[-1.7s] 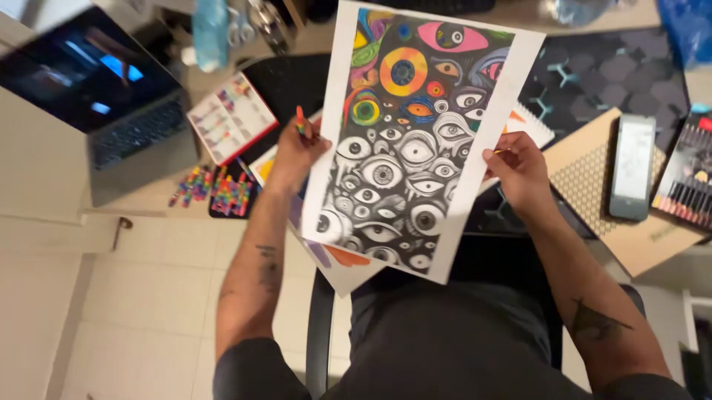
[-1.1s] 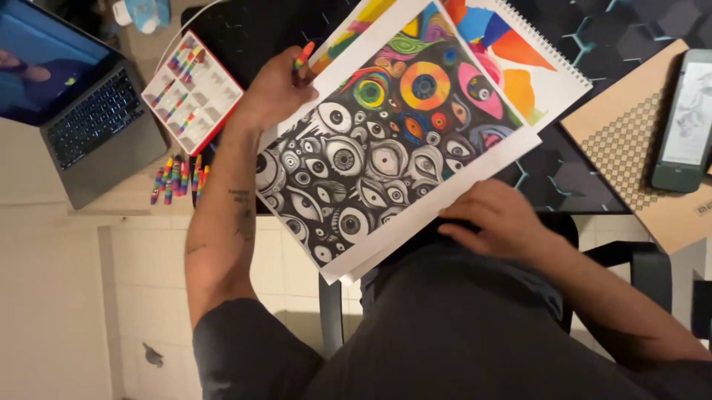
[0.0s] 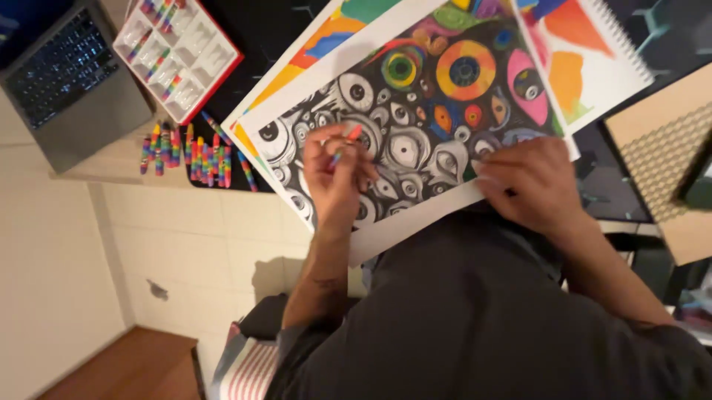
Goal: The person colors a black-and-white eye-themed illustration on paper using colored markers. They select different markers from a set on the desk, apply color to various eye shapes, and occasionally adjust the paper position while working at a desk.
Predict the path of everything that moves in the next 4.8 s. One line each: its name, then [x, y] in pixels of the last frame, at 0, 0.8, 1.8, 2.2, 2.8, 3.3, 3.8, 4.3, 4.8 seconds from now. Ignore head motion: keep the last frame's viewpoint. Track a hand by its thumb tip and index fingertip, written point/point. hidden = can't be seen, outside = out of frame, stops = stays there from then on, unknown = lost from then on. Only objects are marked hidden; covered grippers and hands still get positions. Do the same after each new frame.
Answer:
red-orange crayon with rainbow wrapper: [345, 146] [154, 174] [161, 159] [161, 159] hidden hidden hidden hidden hidden
blue crayon with rainbow wrapper: hidden hidden hidden hidden [193, 157] [276, 176] [368, 149] [408, 163] [411, 161]
left hand: [347, 146]/[336, 132] [156, 187]/[148, 187] [199, 188]/[189, 185] [195, 179]/[188, 179] [200, 169]/[189, 169] [285, 168]/[273, 170] [379, 146]/[366, 136] [420, 159]/[411, 155] [424, 159]/[416, 154]
right hand: [486, 174]/[493, 165] [506, 182]/[510, 174] [496, 196]/[501, 188] [495, 194]/[499, 186] [494, 193]/[494, 182] [497, 188]/[503, 182] [497, 186]/[504, 173] [496, 195]/[502, 177] [496, 195]/[500, 178]

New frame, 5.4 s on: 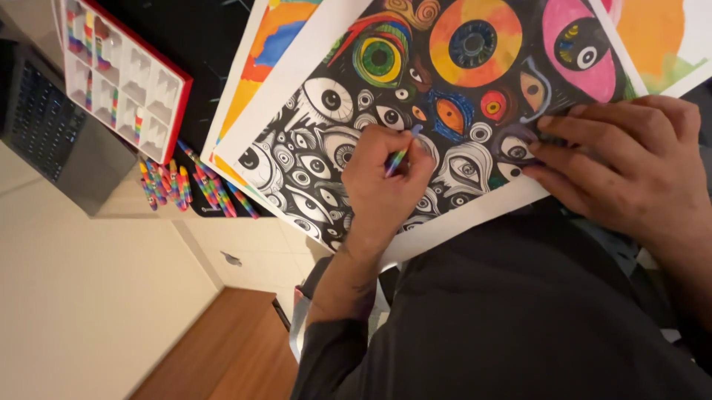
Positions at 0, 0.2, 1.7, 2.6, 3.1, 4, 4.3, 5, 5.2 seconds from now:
eye-themed coloring sheet: [417, 123] [417, 123] [424, 122] [432, 116] [418, 116] [418, 106] stops
blue crayon with rainbow wrapper: [402, 151] [400, 151] [356, 179] [304, 195] [292, 165] [264, 198] [282, 184] [354, 145] [354, 146]
left hand: [421, 142]/[408, 142] [418, 143]/[407, 143] [373, 169]/[355, 163] [319, 181]/[302, 186] [309, 157]/[288, 156] [271, 182]/[279, 165] [292, 173]/[278, 168] [369, 139]/[356, 136] [370, 137]/[356, 137]
right hand: [536, 166]/[541, 148] [536, 167]/[538, 150] [537, 164]/[555, 149] [536, 184]/[543, 152] [514, 196]/[519, 159] [524, 196]/[534, 162] [523, 194]/[536, 157] [517, 189]/[528, 153] [515, 188]/[526, 152]

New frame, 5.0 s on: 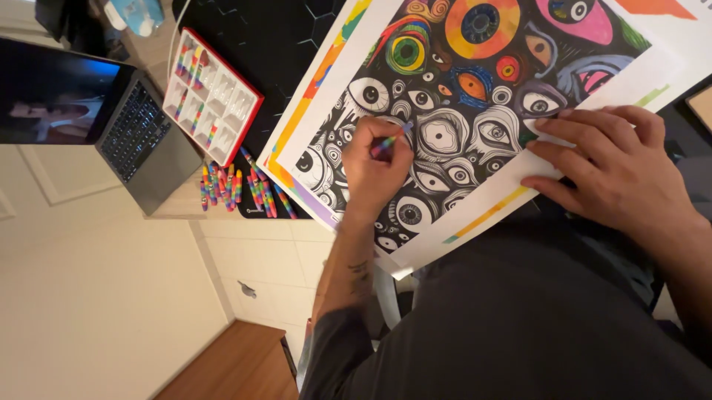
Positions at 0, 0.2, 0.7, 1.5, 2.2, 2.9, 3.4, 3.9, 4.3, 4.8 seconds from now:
blue crayon with rainbow wrapper: [390, 140] [390, 141] [397, 141] [397, 142] [400, 142] [385, 146] [265, 212] [228, 222] [225, 201] hidden
left hand: [403, 136]/[393, 132] [405, 134]/[394, 132] [407, 138]/[399, 134] [407, 137]/[399, 133] [413, 141]/[404, 137] [398, 139]/[391, 137] [273, 209]/[262, 211] [232, 218]/[226, 221] [246, 204]/[238, 202] [243, 192]/[232, 192]
right hand: [531, 176]/[538, 142] [529, 174]/[537, 141] [531, 176]/[539, 146] [533, 177]/[540, 146] [534, 177]/[543, 145] [534, 177]/[543, 147] [535, 177]/[543, 149] [549, 154]/[561, 134] [547, 143]/[562, 132] [545, 147]/[557, 132]

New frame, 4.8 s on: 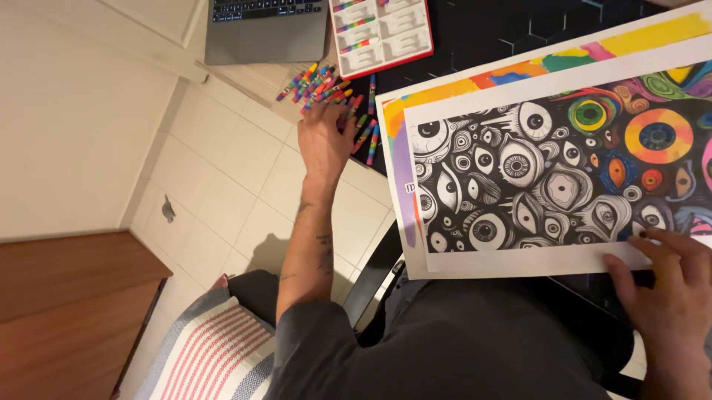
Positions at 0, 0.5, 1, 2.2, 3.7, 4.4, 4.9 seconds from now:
eye-themed coloring sheet: [589, 169] [585, 167] [609, 175] [601, 174] [601, 186] stops
red-orange crayon with rainbow wrapper: hidden [340, 111] [452, 143] [501, 160] [538, 141] [536, 158] [536, 156]
left hand: [352, 118]/[346, 111] [345, 123]/[341, 105] [459, 148]/[459, 135] [510, 165]/[508, 154] [542, 147]/[542, 135] [541, 162]/[540, 156] [543, 160]/[543, 155]
right hand: [614, 255]/[638, 249] [611, 255]/[628, 248] [612, 259]/[637, 245] [599, 257]/[620, 240] [594, 259]/[617, 238] [595, 263]/[614, 239] [595, 264]/[612, 242]

